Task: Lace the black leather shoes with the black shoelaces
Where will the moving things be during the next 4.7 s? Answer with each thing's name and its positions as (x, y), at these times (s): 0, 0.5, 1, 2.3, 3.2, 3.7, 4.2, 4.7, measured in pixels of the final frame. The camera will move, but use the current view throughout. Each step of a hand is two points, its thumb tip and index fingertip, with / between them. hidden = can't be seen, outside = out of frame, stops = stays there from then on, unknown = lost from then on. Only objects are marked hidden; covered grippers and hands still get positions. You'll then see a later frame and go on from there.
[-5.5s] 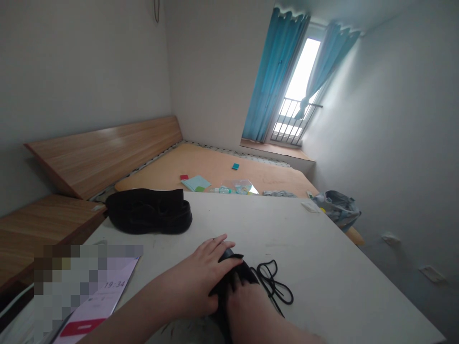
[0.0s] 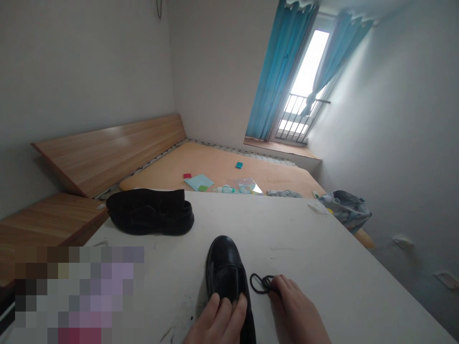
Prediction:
black leather shoe: hidden hidden (234, 291) (235, 299) (235, 299) (235, 299) (235, 299) (240, 308)
black shoelace: (264, 284) (261, 284) (256, 287) (278, 295) (242, 258) (287, 266) (284, 302) (265, 303)
right hand: (274, 290)/(272, 292) (262, 273)/(260, 283) (254, 278)/(250, 287) (275, 283)/(265, 271) (334, 274)/(325, 272) unknown

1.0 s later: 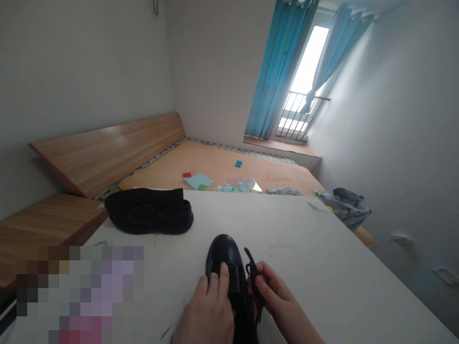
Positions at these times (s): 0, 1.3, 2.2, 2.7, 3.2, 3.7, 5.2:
black leather shoe: (233, 289) (233, 297) (233, 297) (233, 297) (233, 297) (239, 306) (234, 302)
black shoelace: (255, 285) (276, 292) (240, 256) (285, 264) (283, 299) (264, 301) (253, 243)
left hand: (232, 303)/(230, 287) (259, 300)/(260, 303) (182, 199)/(189, 208) (160, 195)/(170, 196) (199, 219)/(202, 208) (240, 288)/(239, 290) (241, 270)/(243, 273)
right hand: (253, 275)/(250, 284) (273, 280)/(264, 269) (333, 271)/(324, 269) unknown

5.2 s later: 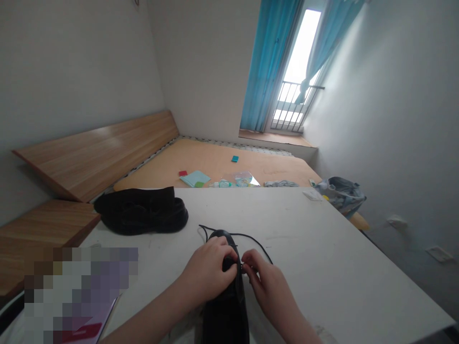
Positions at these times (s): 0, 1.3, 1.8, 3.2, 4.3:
black shoelace: (244, 236) (242, 270) (207, 260) stops
left hand: (234, 263)/(237, 266) (188, 260)/(192, 267) (193, 261)/(198, 270) (208, 218)/(214, 212) (196, 221)/(203, 212)
right hand: (246, 265)/(240, 266) (252, 264)/(248, 274) (229, 249)/(227, 255) (229, 275)/(226, 280) (246, 309)/(237, 321)

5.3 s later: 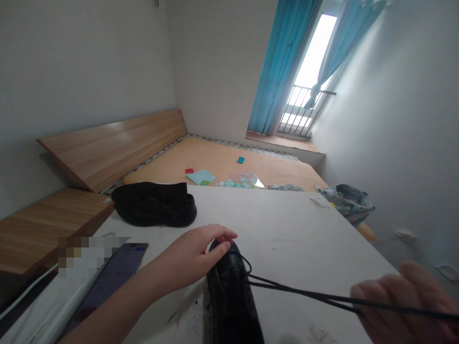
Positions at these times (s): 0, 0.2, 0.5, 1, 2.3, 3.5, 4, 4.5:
black leather shoe: (232, 291) (234, 292) (236, 295) (236, 295) (236, 295) (237, 296) stops
black shoelace: (267, 290) (284, 303) (251, 277) (251, 278) (247, 273) (257, 287) (254, 265) (250, 235)
left hand: (229, 240)/(238, 238) (239, 248)/(251, 249) (245, 264)/(249, 265) (243, 259)/(242, 267) (241, 248)/(244, 247) (241, 259)/(257, 256) (238, 302)/(240, 256) (237, 300)/(248, 270)

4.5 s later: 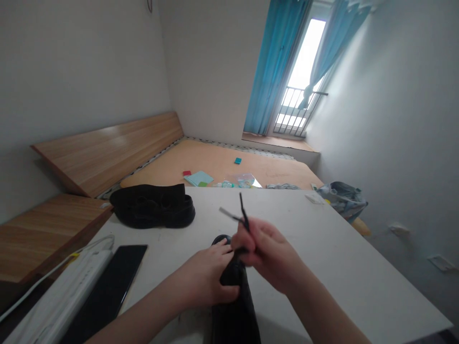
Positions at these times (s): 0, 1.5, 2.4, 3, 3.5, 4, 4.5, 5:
black shoelace: (244, 227) (227, 263) (228, 267) (230, 267) (231, 266) (232, 266) (236, 265) (237, 264)
left hand: (235, 293)/(245, 264) (190, 229)/(182, 245) (199, 276)/(193, 294) (201, 278)/(194, 295) (209, 277)/(203, 294) (210, 276)/(221, 281) (226, 289)/(223, 291) (214, 293)/(225, 288)
right hand: (250, 220)/(253, 250) (262, 276)/(263, 289) (254, 276)/(249, 282) (254, 277)/(251, 283) (252, 278)/(247, 284) (250, 289)/(236, 280) (251, 282)/(241, 286) (248, 280)/(240, 285)

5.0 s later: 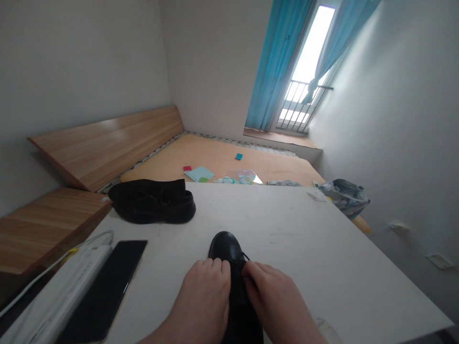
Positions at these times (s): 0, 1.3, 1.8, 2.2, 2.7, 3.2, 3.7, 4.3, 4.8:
black leather shoe: (236, 290) (236, 307) (236, 307) (234, 286) stops
black shoelace: (239, 262) (249, 271) (246, 258) (245, 268) (232, 288) (238, 298) (245, 239) (252, 246) (230, 267)
left hand: (215, 291)/(226, 286) (247, 270)/(253, 272) (247, 247)/(254, 259) (227, 246)/(247, 241) (226, 269)/(240, 263) (224, 283)/(242, 251) (234, 256)/(235, 257) (231, 223)/(228, 245) unknown
right hand: (250, 278)/(241, 282) (252, 267)/(248, 251) (249, 249)/(237, 234) (258, 284)/(250, 297) (220, 317)/(233, 325) (250, 341)/outside (249, 216)/(245, 229) (267, 212)/(265, 223) (267, 267)/(268, 283)

